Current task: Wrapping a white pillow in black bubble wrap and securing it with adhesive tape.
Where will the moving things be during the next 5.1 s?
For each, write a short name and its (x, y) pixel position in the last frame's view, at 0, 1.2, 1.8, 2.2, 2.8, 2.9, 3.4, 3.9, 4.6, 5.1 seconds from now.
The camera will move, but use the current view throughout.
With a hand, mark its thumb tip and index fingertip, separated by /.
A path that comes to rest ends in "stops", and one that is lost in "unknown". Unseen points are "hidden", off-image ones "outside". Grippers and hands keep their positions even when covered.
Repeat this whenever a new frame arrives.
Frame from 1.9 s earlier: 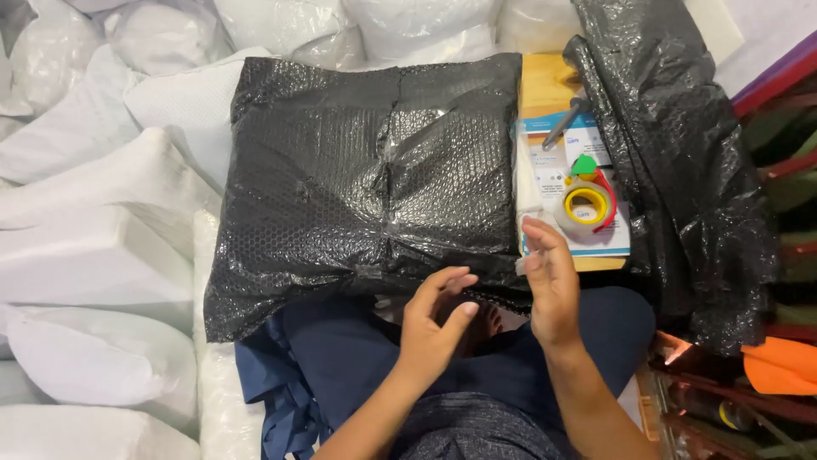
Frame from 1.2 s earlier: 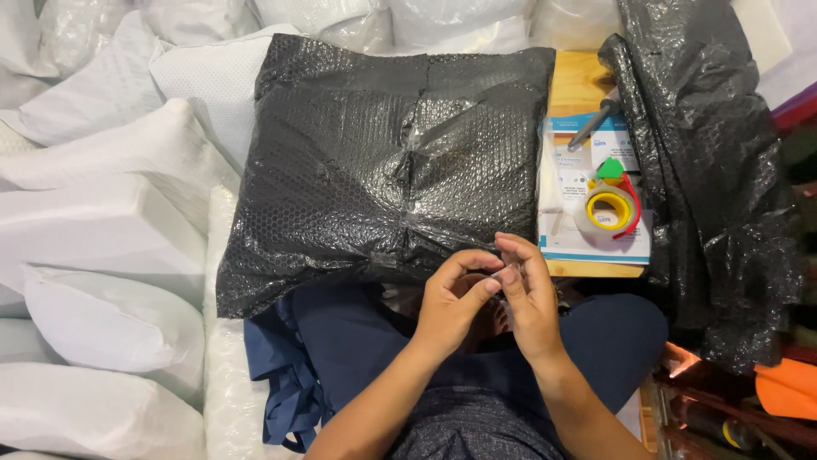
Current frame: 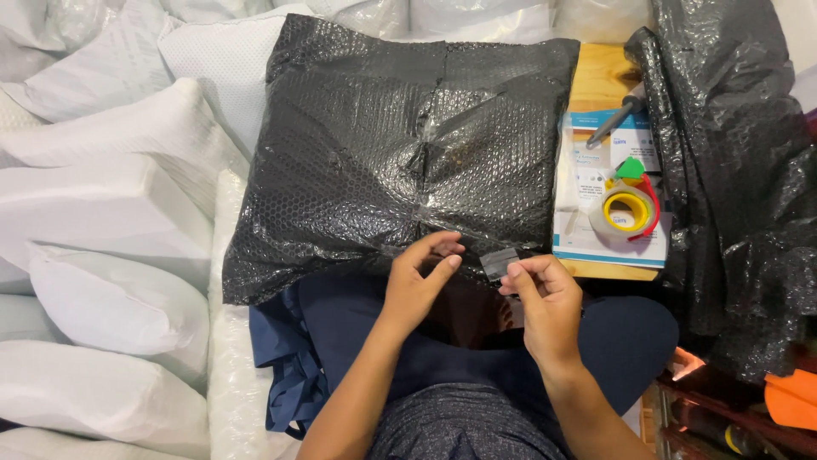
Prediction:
small piece of clear tape: (499, 263) (483, 296) (603, 330) (588, 281) (579, 225) (581, 223) (580, 226) (588, 221) (580, 219) (580, 223)
left hand: (464, 260)/(459, 238) (477, 293)/(479, 287) (513, 300)/(516, 266) (536, 289)/(535, 260) (561, 268)/(532, 248) (550, 258)/(536, 245) (562, 255)/(538, 244) (542, 241)/(526, 242) (547, 251)/(554, 230) (541, 245)/(563, 224)
right hand: (514, 265)/(514, 269) (483, 305)/(509, 270) (587, 337)/(613, 340) (581, 290)/(607, 285) (558, 242)/(593, 226) (557, 242)/(593, 226) (555, 239)/(590, 227) (560, 234)/(598, 219) (553, 231)/(590, 215) (558, 236)/(594, 218)

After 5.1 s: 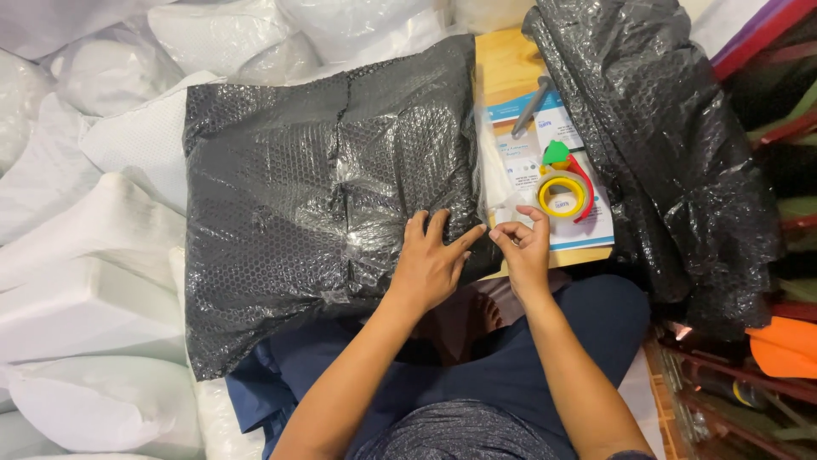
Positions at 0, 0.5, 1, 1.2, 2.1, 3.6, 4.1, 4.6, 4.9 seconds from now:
small piece of clear tape: (508, 215) (508, 216) (500, 213) (505, 212) (495, 211) (484, 201) (493, 208) (491, 205) (510, 212)
left hand: (465, 249)/(481, 224) (469, 247)/(475, 219) (464, 245)/(471, 219) (465, 243)/(473, 217) (460, 243)/(464, 210) (458, 244)/(463, 217) (458, 243)/(463, 223) stops
right hand: (491, 232)/(521, 206) (491, 232)/(527, 213) (486, 229)/(513, 202) (497, 223)/(524, 208) (488, 217)/(496, 208) (473, 208)/(492, 188) (482, 219)/(506, 194) (484, 215)/(504, 194) (513, 197)/(514, 196)

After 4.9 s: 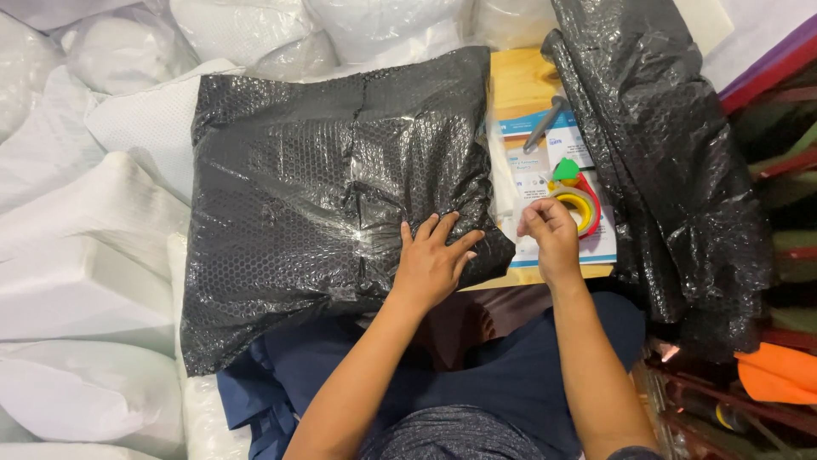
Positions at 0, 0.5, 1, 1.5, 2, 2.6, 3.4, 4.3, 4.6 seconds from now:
small piece of clear tape: (523, 224) (498, 220) (500, 216) (520, 216) (503, 216) (498, 214) stops
left hand: (472, 252)/(478, 233) (472, 252)/(478, 233) (476, 265)/(483, 235) (472, 258)/(478, 236) (472, 258)/(480, 235) (471, 256)/(480, 230) (472, 257)/(480, 230) (476, 265)/(488, 218) (486, 252)/(486, 215)
right hand: (527, 209)/(528, 209) (490, 230)/(505, 209) (488, 224)/(510, 205) (522, 204)/(521, 204) (496, 223)/(509, 206) (489, 223)/(504, 204) (493, 223)/(498, 220) (489, 223)/(498, 212) (486, 220)/(500, 208)

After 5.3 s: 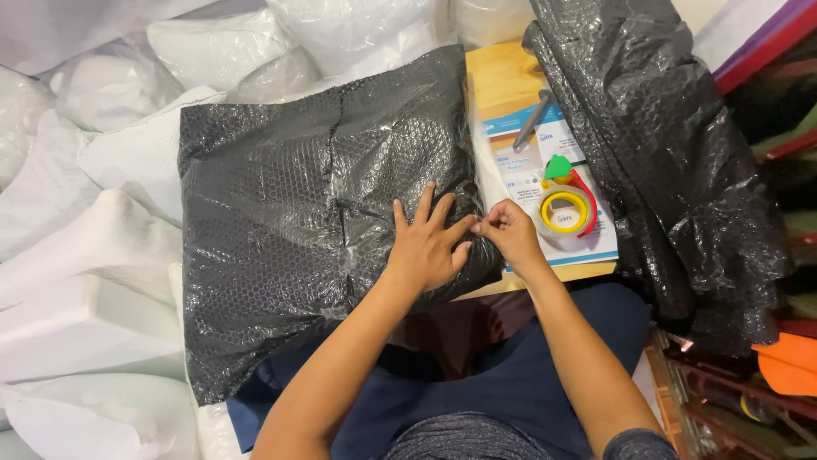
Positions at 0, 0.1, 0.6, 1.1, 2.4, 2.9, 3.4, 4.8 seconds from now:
pillow wrapped in black bubble wrap: (327, 208) (327, 207) (327, 206) (322, 211) (295, 233) (292, 232) (289, 231) (272, 229)
left hand: (466, 245)/(470, 219) (466, 245)/(469, 219) (465, 243)/(468, 216) (465, 242)/(466, 216) (402, 234)/(406, 203) (274, 318)/(268, 291) (183, 403)/(175, 355) (223, 415)/(203, 390)
right hand: (470, 226)/(488, 219) (471, 227)/(490, 222) (490, 235)/(490, 222) (475, 245)/(474, 221) (458, 260)/(472, 222) (447, 272)/(461, 226) (446, 265)/(444, 226) (433, 280)/(420, 251)

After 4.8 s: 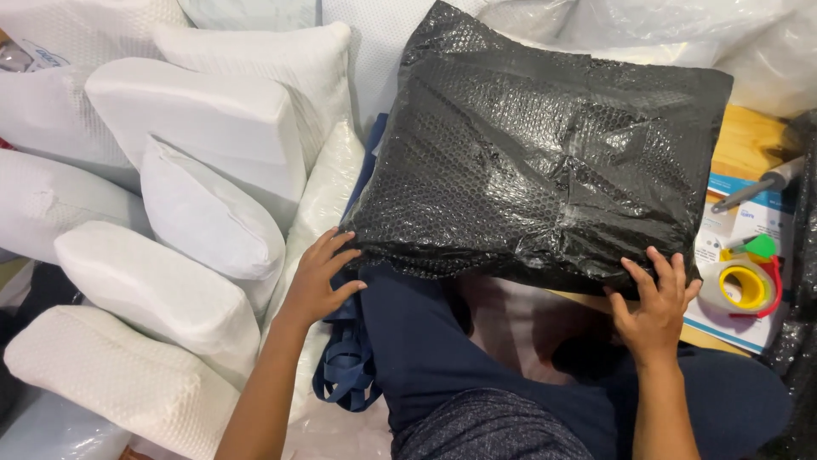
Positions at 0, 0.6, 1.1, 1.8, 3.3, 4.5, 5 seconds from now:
pillow wrapped in black bubble wrap: (540, 160) (545, 175) (547, 175) (540, 171) (573, 185) stops
red, green and yellow tape dispenser: (743, 281) (743, 281) (743, 281) (743, 281) (741, 303) (558, 362) (548, 362)
left hand: (365, 288)/(360, 256) (325, 254)/(350, 240) (340, 236)/(342, 225) (331, 204)/(336, 206) (539, 280)/(542, 251) (585, 335)/(586, 313) (581, 332)/(578, 321)
right hand: (611, 293)/(626, 262) (444, 273)/(440, 264) (441, 278)/(443, 266) (451, 268)/(454, 257) (769, 320)/(812, 303) (591, 335)/(603, 342) (585, 331)/(595, 343)

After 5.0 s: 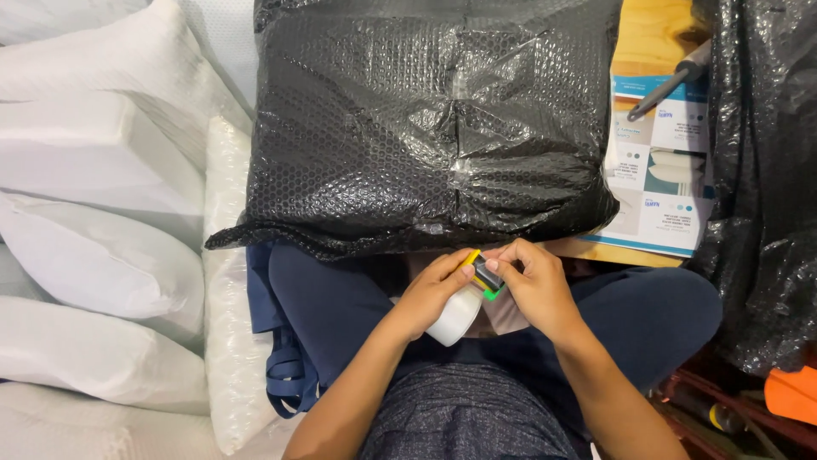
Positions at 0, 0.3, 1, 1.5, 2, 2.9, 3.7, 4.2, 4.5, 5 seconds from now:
red, green and yellow tape dispenser: (462, 302) (459, 305) (452, 308) (455, 309) (451, 311) (464, 297) (479, 283) (545, 288) (644, 201) (654, 160)
left hand: (476, 269)/(480, 255) (477, 272)/(481, 260) (473, 281)/(479, 270) (471, 276)/(476, 273) (464, 288)/(468, 278) (475, 290)/(477, 272) (473, 258)/(496, 236) (539, 249)/(576, 237) (490, 239)/(522, 178) (326, 277)/(338, 237)
right hand: (486, 263)/(498, 273) (493, 266)/(503, 276) (497, 271)/(502, 283) (493, 261)/(499, 272) (515, 259)/(486, 274) (489, 274)/(490, 278) (522, 284)/(512, 278) (555, 294)/(550, 279) (652, 213)/(660, 202) (662, 166)/(662, 171)

